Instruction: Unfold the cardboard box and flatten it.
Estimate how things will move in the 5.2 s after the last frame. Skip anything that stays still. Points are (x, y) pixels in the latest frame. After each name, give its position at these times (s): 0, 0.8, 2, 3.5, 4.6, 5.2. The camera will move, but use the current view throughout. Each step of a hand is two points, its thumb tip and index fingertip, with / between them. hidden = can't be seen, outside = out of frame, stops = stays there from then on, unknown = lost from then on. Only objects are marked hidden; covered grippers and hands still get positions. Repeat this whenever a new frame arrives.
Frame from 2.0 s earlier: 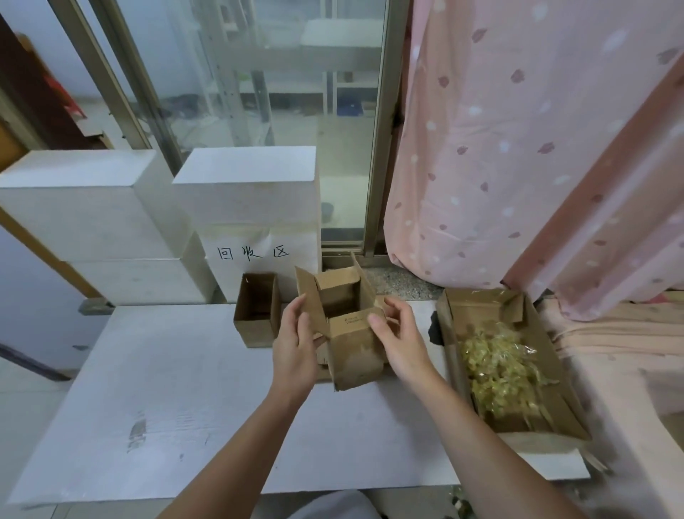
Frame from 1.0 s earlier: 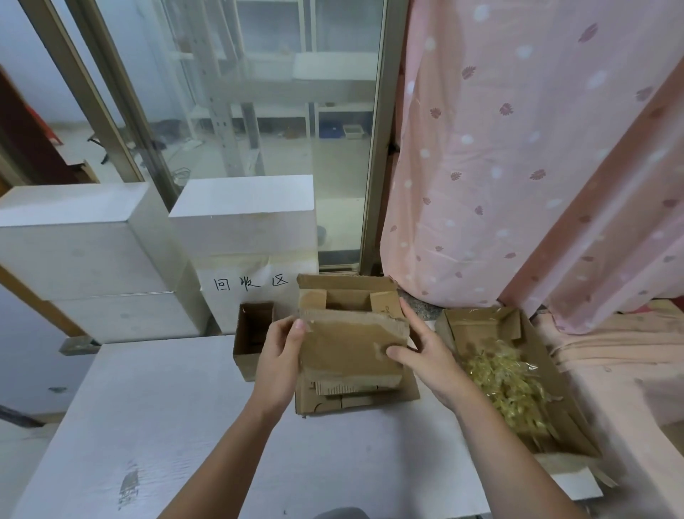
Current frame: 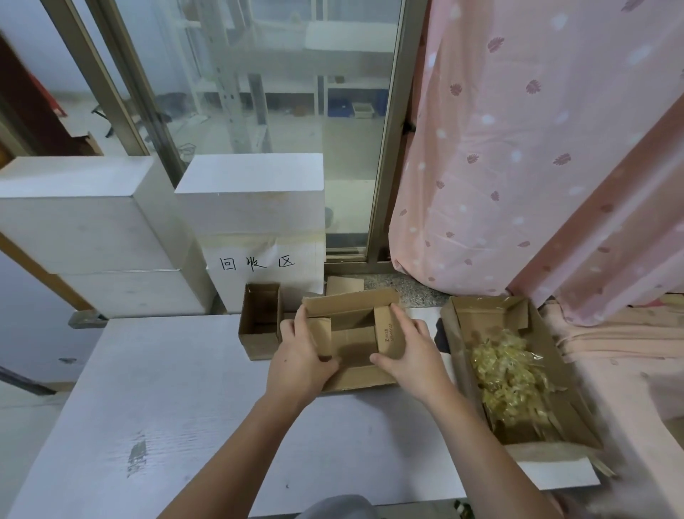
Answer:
wide brown cardboard box: (352, 340) (359, 332) (372, 329) (356, 346) (364, 353) (364, 353)
small narrow cardboard box: (260, 322) (260, 322) (260, 322) (260, 322) (260, 322) (246, 328)
left hand: (342, 357)/(304, 302) (302, 334)/(302, 302) (350, 337)/(309, 280) (335, 350)/(313, 319) (247, 343)/(220, 317) (238, 352)/(222, 313)
right hand: (370, 355)/(393, 300) (417, 338)/(416, 295) (415, 318)/(447, 273) (378, 347)/(391, 314) (292, 343)/(294, 310) (256, 348)/(273, 295)

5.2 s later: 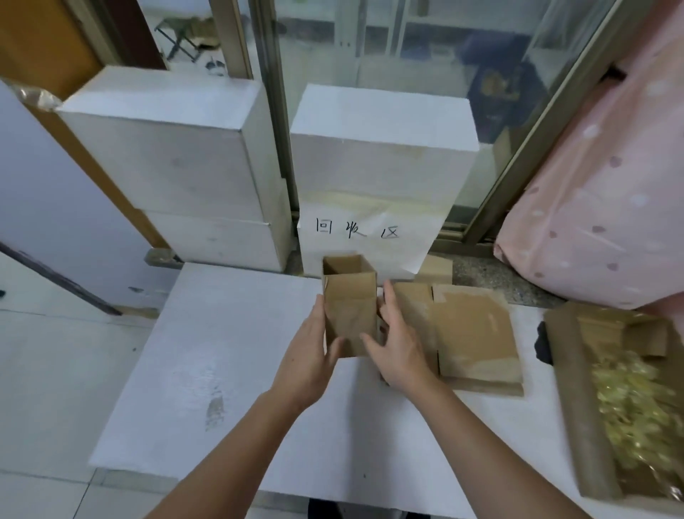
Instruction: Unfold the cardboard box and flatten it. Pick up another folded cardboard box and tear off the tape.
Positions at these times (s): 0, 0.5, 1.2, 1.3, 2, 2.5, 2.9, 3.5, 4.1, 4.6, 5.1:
small narrow cardboard box: (349, 307) (446, 274) (566, 333) (570, 324) (592, 352) (587, 358) (573, 350) (538, 307) (544, 318) stops
strip of clear yellowish tape: hidden (475, 333) (583, 278) (608, 253) (643, 293) (622, 300) (602, 285) (588, 258) (578, 281) (575, 277) (563, 276)
left hand: (340, 335)/(326, 287) (437, 299)/(421, 239) (597, 300)/(547, 255) (629, 310)/(530, 246) (622, 323)/(615, 257) (617, 306)/(573, 238) (613, 332)/(568, 229) (594, 345)/(528, 212) (592, 356)/(547, 230) (598, 358)/(555, 240) (599, 357)/(553, 243)
right hand: (360, 333)/(391, 277) (461, 357)/(500, 258) (591, 419)/(658, 277) (598, 398)/(679, 267) (636, 321)/(649, 283) outside/(643, 288) (636, 281)/(622, 290) (601, 282)/(595, 250) (548, 308)/(559, 245) (563, 288)/(558, 249) (596, 271)/(556, 253)

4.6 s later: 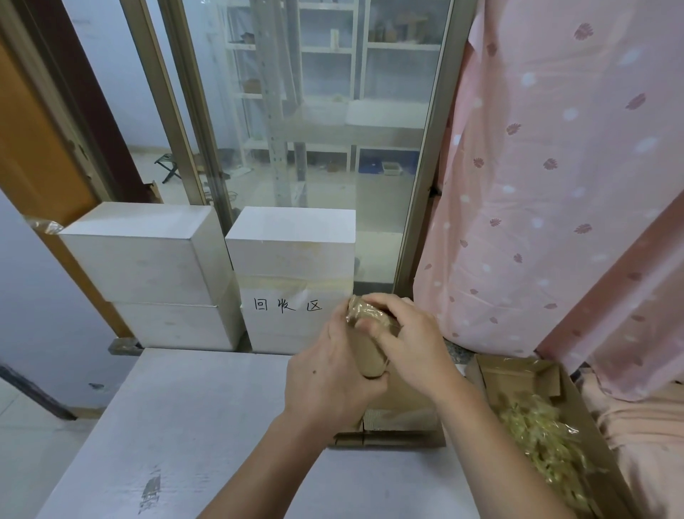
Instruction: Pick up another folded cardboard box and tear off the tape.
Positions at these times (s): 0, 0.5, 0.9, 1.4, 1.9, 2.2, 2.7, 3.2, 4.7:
small narrow cardboard box: (368, 346) (372, 346) (380, 363) (370, 352) (354, 322) (357, 324) (374, 358) (365, 359) (337, 335)
strip of clear yellowish tape: (367, 312) (363, 313) (375, 310) (379, 316) (385, 302) (390, 303) (387, 306) (381, 312) (362, 310)
left hand: (390, 364)/(350, 291) (395, 365)/(354, 294) (388, 366)/(364, 301) (379, 362)/(334, 290) (388, 353)/(327, 281) (392, 358)/(333, 286) (382, 357)/(342, 299) (381, 369)/(334, 303) (378, 374)/(308, 302)
right hand: (358, 320)/(359, 297) (372, 307)/(364, 301) (372, 324)/(375, 297) (369, 332)/(374, 300) (387, 296)/(384, 290) (398, 299)/(393, 299) (379, 315)/(385, 301) (378, 321)/(380, 305) (372, 310)/(367, 316)

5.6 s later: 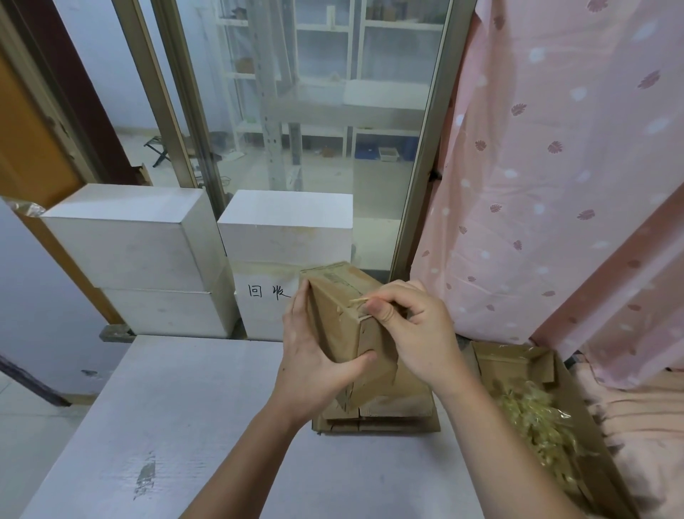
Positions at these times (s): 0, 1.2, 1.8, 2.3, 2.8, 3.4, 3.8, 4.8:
small narrow cardboard box: (351, 330) (328, 320) (357, 350) (345, 328) (321, 333) (317, 381) (322, 381) (352, 389)
strip of clear yellowish tape: (359, 304) (341, 302) (360, 303) (332, 303) (306, 308) (287, 312) (294, 319) (328, 328)
left hand: (376, 357)/(306, 276) (364, 334)/(284, 275) (350, 339)/(337, 292) (387, 356)/(326, 300) (353, 352)/(299, 306) (315, 371)/(301, 329) (329, 379)/(308, 333) (351, 397)/(334, 339)
right hand: (367, 297)/(358, 300) (353, 309)/(346, 298) (365, 316)/(364, 291) (347, 309)/(350, 308) (318, 320)/(322, 311) (309, 312)/(305, 316) (299, 347)/(306, 323) (353, 347)/(347, 345)

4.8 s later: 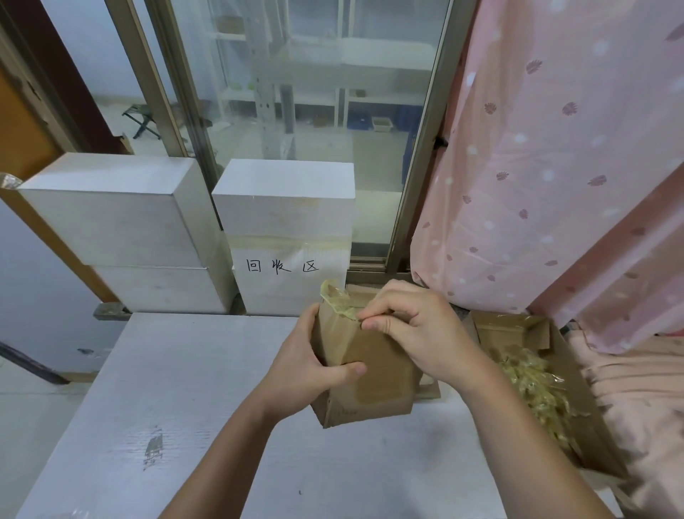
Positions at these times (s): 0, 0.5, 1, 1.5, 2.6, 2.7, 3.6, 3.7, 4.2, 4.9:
small narrow cardboard box: (364, 361) (364, 346) (370, 351) (370, 339) (368, 339) (368, 336) (366, 349) (366, 350) (364, 349) (364, 360)
strip of clear yellowish tape: (339, 301) (348, 308) (351, 311) (361, 304) (352, 307) (358, 302) (349, 320) (352, 318) (359, 317) (347, 336)
left hand: (363, 369)/(343, 312) (380, 364)/(349, 300) (381, 370)/(354, 307) (392, 370)/(360, 297) (389, 367)/(362, 305) (393, 370)/(362, 304) (387, 380)/(361, 313) (388, 382)/(361, 312) (379, 388)/(358, 320) (377, 392)/(356, 323)
right hand: (365, 320)/(359, 317) (364, 319)/(356, 319) (363, 334)/(357, 328) (376, 299)/(374, 305) (363, 309)/(361, 312) (368, 304)/(376, 316) (358, 327)/(355, 326) (363, 320)/(363, 328) (383, 316)/(360, 303) (351, 355)/(344, 330)

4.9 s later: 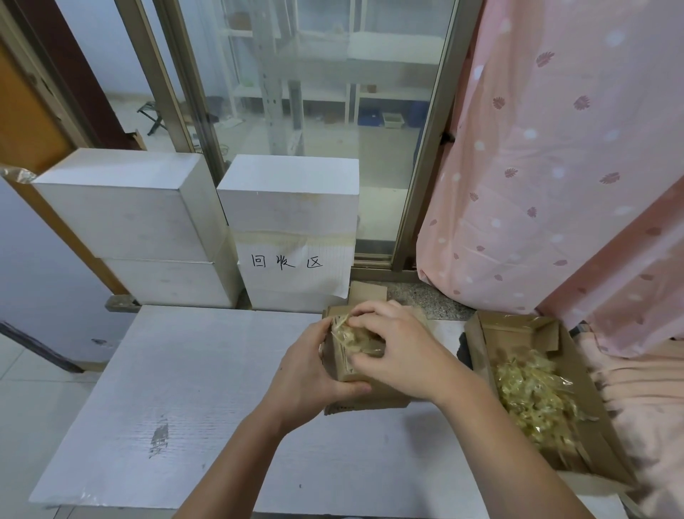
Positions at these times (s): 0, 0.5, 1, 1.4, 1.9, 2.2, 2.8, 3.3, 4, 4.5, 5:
small narrow cardboard box: (361, 356) (363, 353) (363, 351) (358, 330) (359, 319) (362, 315) (367, 313) (374, 321) (366, 325) (362, 313) (368, 310)
strip of clear yellowish tape: (345, 332) (360, 319) (355, 317) (360, 316) (359, 313) (367, 309) (376, 301) (427, 291) (408, 302) (398, 290) (407, 283)
left hand: (374, 389)/(354, 320) (380, 390)/(355, 319) (369, 379)/(342, 316) (367, 367)/(335, 304) (369, 358)/(328, 299) (368, 351)/(329, 293) (372, 351)/(332, 294) (372, 364)/(338, 302) (366, 368)/(338, 312) (368, 359)/(327, 303) (376, 356)/(334, 301)
right hand: (348, 352)/(342, 326) (365, 317)/(369, 324) (363, 324)/(353, 321) (361, 329)/(362, 316) (366, 318)/(358, 308) (369, 312)/(374, 308) (379, 308)/(375, 304) (429, 291)/(433, 298) (413, 310)/(414, 310) (399, 304)/(408, 286) (422, 294)/(420, 283)

